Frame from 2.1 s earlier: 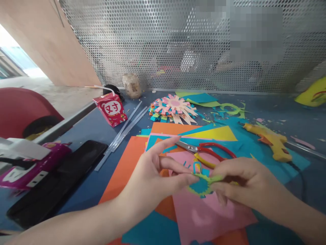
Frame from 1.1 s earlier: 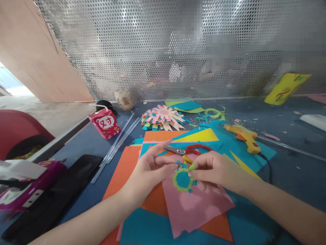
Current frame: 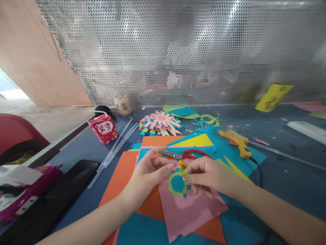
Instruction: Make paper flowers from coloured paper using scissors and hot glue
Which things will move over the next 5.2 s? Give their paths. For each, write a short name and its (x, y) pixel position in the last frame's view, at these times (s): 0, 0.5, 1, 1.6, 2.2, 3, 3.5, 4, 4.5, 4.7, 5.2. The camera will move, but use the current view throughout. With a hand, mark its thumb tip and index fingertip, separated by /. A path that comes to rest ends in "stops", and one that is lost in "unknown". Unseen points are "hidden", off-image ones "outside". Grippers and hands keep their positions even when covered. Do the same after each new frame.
left hand: (175, 163)/(168, 149) (175, 167)/(170, 150) (172, 161)/(168, 148) (175, 165)/(168, 149) (173, 179)/(189, 170) (176, 186)/(177, 158) (179, 184)/(170, 149) (175, 182)/(174, 157) (174, 183)/(155, 157) (172, 184)/(164, 160) (156, 168)/(157, 159)
right hand: (182, 178)/(188, 186) (182, 178)/(187, 186) (182, 178)/(188, 186) (181, 177)/(186, 185) (180, 181)/(188, 189) (183, 185)/(184, 191) (181, 184)/(184, 190) (183, 183)/(183, 192) (182, 183)/(186, 194) (183, 175)/(186, 186) (186, 170)/(192, 184)

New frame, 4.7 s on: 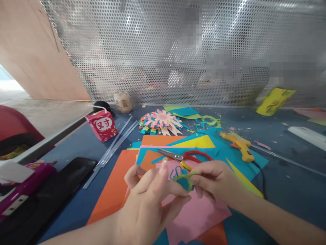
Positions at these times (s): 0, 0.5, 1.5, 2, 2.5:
green and blue paper flower: (183, 183) (185, 184) (180, 174) (167, 153) (157, 160)
yellow hot glue gun: (239, 142) (239, 142) (239, 142) (237, 142) (238, 133)
left hand: (175, 188)/(172, 163) (158, 170)/(160, 161) (177, 176)/(175, 162) (165, 157)/(163, 159) (161, 159)/(169, 158)
right hand: (186, 178)/(189, 189) (190, 173)/(195, 188) (187, 167)/(189, 180) (229, 136)/(248, 148) (235, 132)/(240, 140)

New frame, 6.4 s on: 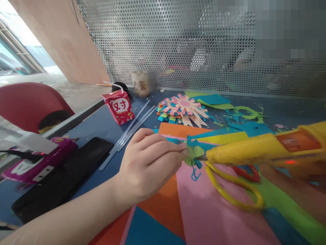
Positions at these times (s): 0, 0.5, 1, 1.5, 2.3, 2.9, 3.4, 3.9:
green and blue paper flower: (193, 154) (196, 150) (200, 154) (214, 175) (232, 159) (226, 165) stops
yellow hot glue gun: hidden (290, 133) (284, 138) (297, 146) stops
small blue paper strip loop: (196, 175) (196, 175) (196, 175) (196, 175) (198, 173) (195, 164) (200, 169) (199, 173)
left hand: (182, 155)/(184, 157) (182, 151)/(188, 152) (183, 154)/(190, 154) (194, 172)/(207, 173) (194, 174)/(215, 145) (200, 166)/(195, 146) (203, 175)/(199, 156) (194, 178)/(208, 166)

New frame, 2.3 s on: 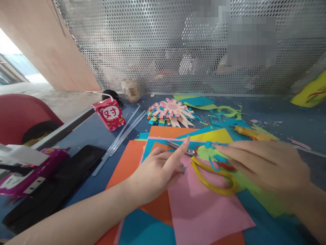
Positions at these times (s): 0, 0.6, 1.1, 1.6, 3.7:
green and blue paper flower: (207, 153) (204, 159) (204, 159) (204, 160) (204, 179)
small blue paper strip loop: (183, 169) (180, 161) (185, 165) (183, 168) (194, 196)
left hand: (180, 170)/(192, 142) (182, 162)/(179, 145) (185, 169)/(182, 153) (178, 173)/(187, 160) (185, 197)/(196, 211)
right hand: (235, 155)/(221, 151) (231, 158)/(217, 153) (231, 160)/(217, 155) (234, 163)/(217, 156) unknown

